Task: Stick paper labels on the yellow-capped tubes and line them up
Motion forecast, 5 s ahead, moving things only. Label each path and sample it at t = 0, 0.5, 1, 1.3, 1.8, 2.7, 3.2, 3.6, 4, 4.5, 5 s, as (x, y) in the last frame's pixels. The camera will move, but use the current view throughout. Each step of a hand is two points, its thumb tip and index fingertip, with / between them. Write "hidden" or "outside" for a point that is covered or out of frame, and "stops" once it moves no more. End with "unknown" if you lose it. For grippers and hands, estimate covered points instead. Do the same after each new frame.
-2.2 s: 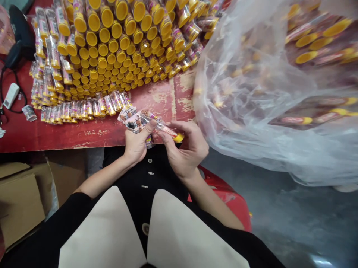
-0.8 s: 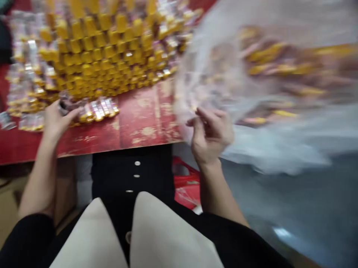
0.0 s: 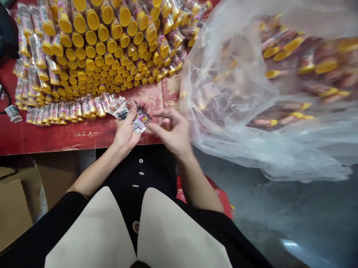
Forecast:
bunch of printed labels: (128, 115) (124, 118) (127, 115) (122, 113) (125, 117) (126, 121) (124, 124) (104, 130) (79, 125) (48, 109) (114, 108)
yellow-capped clear tube: (166, 123) (160, 121) (164, 116) (166, 111) (165, 121) (151, 120) (145, 121) (115, 122) (86, 116) (73, 107) (73, 107)
left hand: (134, 102)/(136, 97) (136, 111)/(130, 109) (139, 107)/(135, 101) (137, 104)/(130, 100) (142, 108)/(133, 106) (143, 114)/(137, 112) (143, 124)/(136, 115) (115, 125)/(114, 121) (87, 115)/(81, 111) (62, 99)/(59, 98) (128, 94)/(128, 93)
right hand: (157, 119)/(163, 117) (145, 115)/(147, 116) (147, 112)/(150, 115) (157, 110)/(155, 108) (150, 115)/(156, 123) (159, 136)/(159, 118) (152, 130)/(153, 123) (125, 126)/(123, 121) (97, 124)/(94, 119) (245, 86)/(241, 81) unknown

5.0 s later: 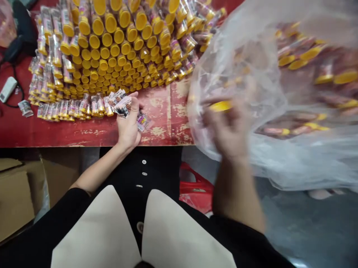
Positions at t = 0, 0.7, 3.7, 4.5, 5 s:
bunch of printed labels: (124, 106) (125, 117) (126, 114) (127, 119) (129, 119)
yellow-capped clear tube: hidden (170, 120) (96, 100) stops
yellow-capped clear tube: hidden hidden (314, 88) (160, 126) (166, 122)
left hand: (139, 94)/(138, 93) (142, 107)/(133, 103) (142, 107)/(135, 101) (144, 112)/(133, 107) (142, 110)/(136, 108)

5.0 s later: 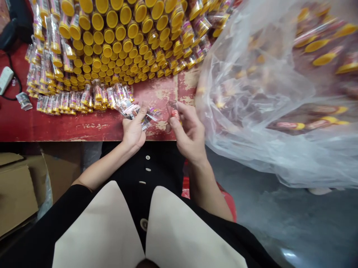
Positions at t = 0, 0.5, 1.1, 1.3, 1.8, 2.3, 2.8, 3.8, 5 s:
bunch of printed labels: (132, 112) (136, 112) (140, 116) (132, 117) (94, 125) (133, 119) (138, 114) (139, 114) (123, 122)
yellow-capped clear tube: (174, 113) (169, 125) (160, 119) (152, 118) (110, 90) (105, 89) stops
yellow-capped clear tube: hidden hidden hidden hidden hidden hidden (175, 120) (172, 124) (141, 120)
left hand: (147, 101)/(140, 99) (155, 106)/(146, 101) (164, 121)/(156, 116) (156, 122)/(149, 117) (93, 119)/(90, 111) (150, 114)/(144, 113) (160, 106)/(147, 103) (165, 113)/(153, 111) (143, 124)/(139, 123)
right hand: (169, 120)/(171, 105) (169, 132)/(172, 120) (170, 131)/(172, 116) (159, 128)/(160, 120) (109, 102)/(102, 96) (312, 79)/(344, 97) (155, 116)/(158, 117) (165, 132)/(179, 101) (150, 130)/(147, 124)

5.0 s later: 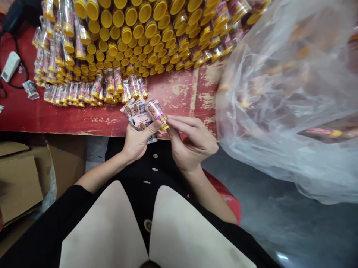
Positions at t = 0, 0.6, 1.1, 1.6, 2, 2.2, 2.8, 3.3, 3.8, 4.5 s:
bunch of printed labels: (138, 116) (84, 92) (121, 97) (157, 102) (147, 108) (148, 107) (145, 105) (154, 105) (148, 107) (158, 113)
yellow-capped clear tube: (158, 115) (97, 87) (102, 82) stops
yellow-capped clear tube: hidden hidden hidden hidden (190, 119) (190, 118) (206, 116) (209, 119) (217, 120) (187, 120)
left hand: (163, 121)/(155, 119) (116, 98)/(102, 91) unknown
right hand: (168, 128)/(168, 121) (172, 128)/(180, 117) outside unknown

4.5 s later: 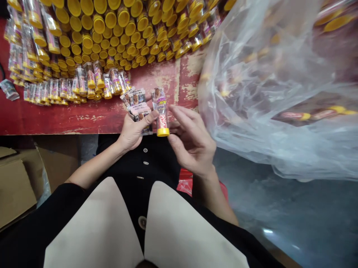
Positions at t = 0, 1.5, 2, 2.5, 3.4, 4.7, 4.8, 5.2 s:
bunch of printed labels: (137, 108) hidden (108, 95) (128, 97) (123, 106) (126, 108) (126, 108) (124, 113)
yellow-capped clear tube: (161, 113) (53, 76) hidden hidden hidden hidden hidden hidden
yellow-capped clear tube: hidden hidden hidden (275, 93) (168, 110) (167, 122) (170, 125) (161, 127)
right hand: (170, 138)/(176, 111) (186, 95)/(188, 74) unknown

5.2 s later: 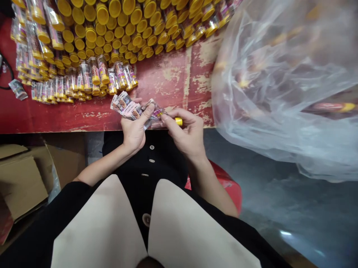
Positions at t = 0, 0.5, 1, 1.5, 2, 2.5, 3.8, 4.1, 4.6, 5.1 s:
bunch of printed labels: (129, 109) (126, 108) (130, 112) (129, 112) (133, 112) (134, 112) (137, 114) (138, 113) (140, 108) (144, 111)
yellow-capped clear tube: (168, 122) (183, 119) (172, 127) (186, 124) (182, 123) (171, 132) (175, 123) (170, 121) (168, 121) (166, 114)
left hand: (154, 105)/(141, 98) (142, 98)/(134, 95) (152, 108)/(139, 100) (147, 104)/(140, 103) (151, 106)/(144, 102) (153, 108)/(145, 104) (160, 113)/(148, 105) (159, 111)/(153, 110) (164, 115)/(155, 114) (170, 124)/(158, 122)
right hand: (160, 117)/(162, 122) (184, 122)/(182, 116) (159, 118)/(161, 124) (187, 119)/(182, 118) (176, 127)/(179, 119) (166, 126)/(164, 123) (182, 134)/(183, 116) (179, 136)/(179, 117) (171, 138)/(176, 123) (173, 126)/(173, 118)

